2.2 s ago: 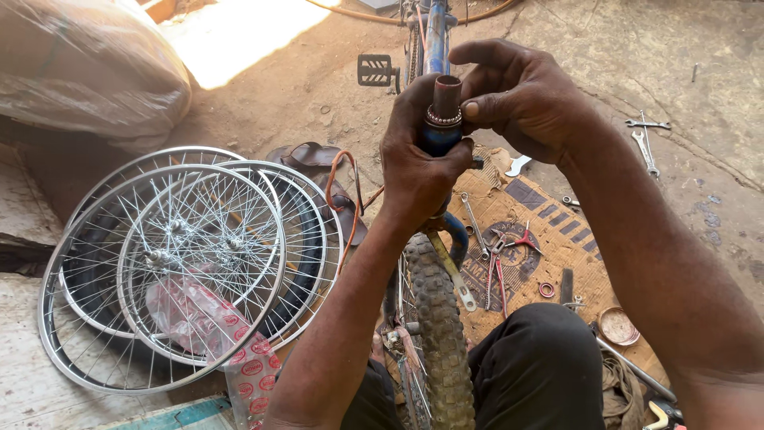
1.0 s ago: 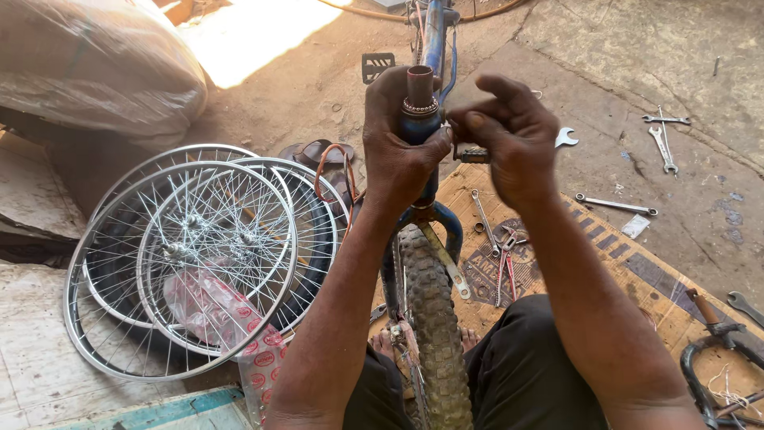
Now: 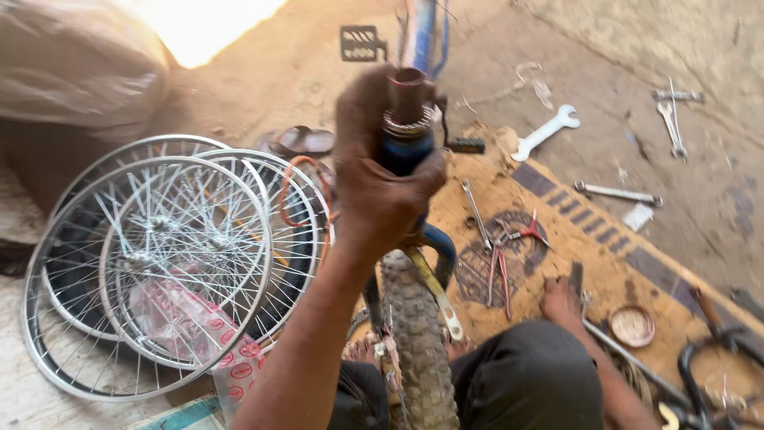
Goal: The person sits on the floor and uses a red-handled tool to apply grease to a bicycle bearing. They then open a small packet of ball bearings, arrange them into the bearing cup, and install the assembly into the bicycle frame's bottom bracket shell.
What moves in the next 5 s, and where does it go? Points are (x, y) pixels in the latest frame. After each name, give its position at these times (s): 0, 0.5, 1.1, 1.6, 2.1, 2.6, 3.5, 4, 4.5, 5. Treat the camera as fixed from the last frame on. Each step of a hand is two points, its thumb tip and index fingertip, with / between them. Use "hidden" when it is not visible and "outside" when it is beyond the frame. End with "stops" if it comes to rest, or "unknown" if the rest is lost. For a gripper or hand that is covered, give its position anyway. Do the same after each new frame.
threaded metal headset ring: hidden hidden (424, 72) (397, 103) (395, 100) (376, 98) (379, 99) (385, 94) (387, 102) (380, 95)
blue bicycle frame with fork: (406, 155) (403, 151) (432, 166) stops
left hand: (432, 154)/(388, 76) (440, 156)/(386, 80) (464, 166)/(406, 89) (463, 165)/(398, 89) (464, 167)/(395, 88) (463, 165)/(391, 87) (461, 158)/(380, 82) stops
right hand: (545, 288)/(543, 274) (554, 278)/(563, 274) (495, 101)/(460, 48) (457, 123)/(396, 99) (456, 129)/(407, 105) (458, 122)/(397, 72) (449, 123)/(393, 94) (444, 121)/(439, 89) (447, 129)/(423, 100) (434, 125)/(429, 89)

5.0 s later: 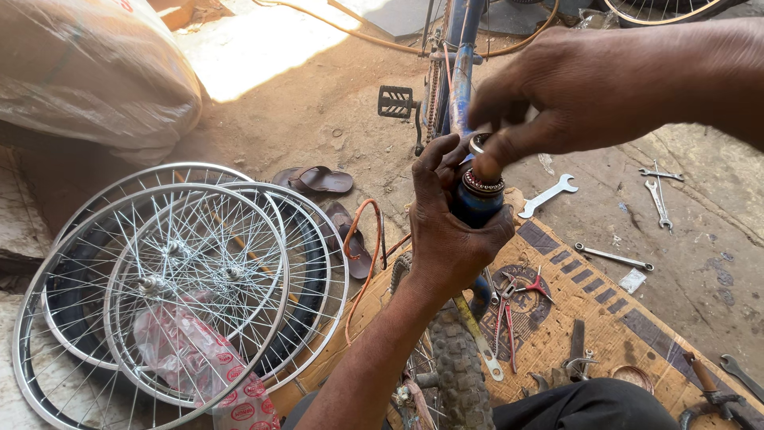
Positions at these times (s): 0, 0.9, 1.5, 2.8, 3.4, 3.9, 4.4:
threaded metal headset ring: (482, 143) (480, 140) (494, 147) (494, 153) (484, 151) (495, 151) (487, 146)
right hand: (488, 172)/(478, 142) (485, 164)/(475, 137) (507, 181)/(456, 150) (510, 176)/(460, 161) (489, 175)/(491, 152) (514, 178)/(483, 152) (493, 166)/(508, 146)

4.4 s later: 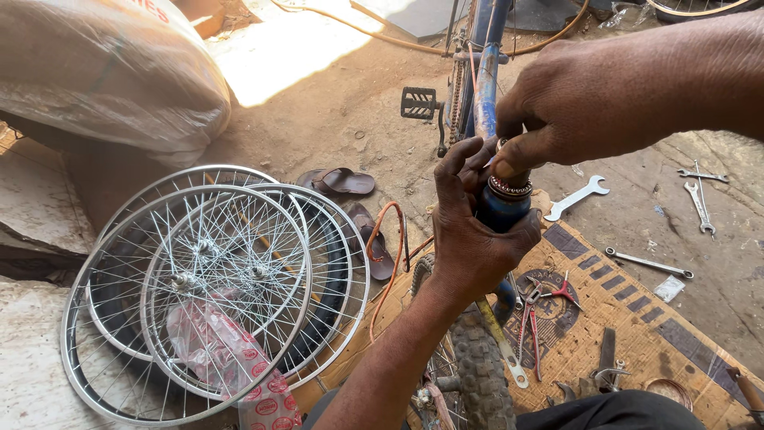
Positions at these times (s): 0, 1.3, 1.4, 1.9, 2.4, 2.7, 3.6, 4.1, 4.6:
right hand: (510, 167)/(526, 145) (504, 164)/(512, 146) (498, 157)/(519, 144) (524, 188)/(474, 147) (505, 166)/(510, 139) (526, 169)/(488, 144) (525, 170)/(470, 141) (518, 170)/(479, 145) (526, 162)/(451, 105)

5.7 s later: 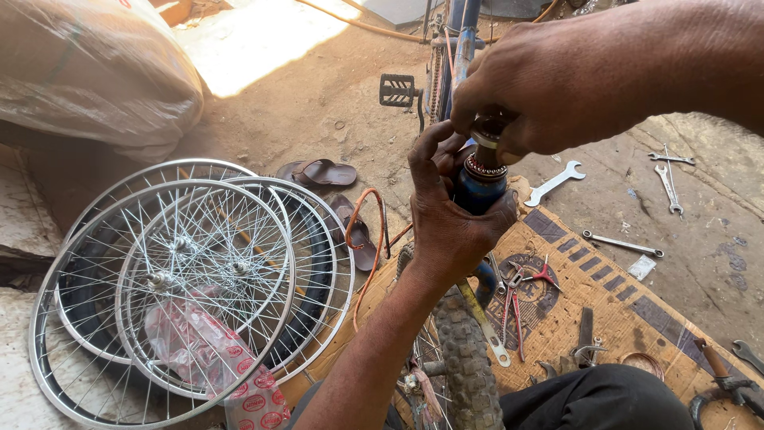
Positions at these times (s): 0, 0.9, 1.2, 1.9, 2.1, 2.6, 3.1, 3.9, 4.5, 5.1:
right hand: (506, 163)/(489, 135) (488, 165)/(466, 124) (508, 154)/(490, 122) (516, 163)/(471, 140) (496, 167)/(454, 128) (507, 159)/(458, 135) (491, 156)/(504, 125) (517, 165)/(467, 140) (513, 162)/(467, 135) (497, 159)/(481, 125)

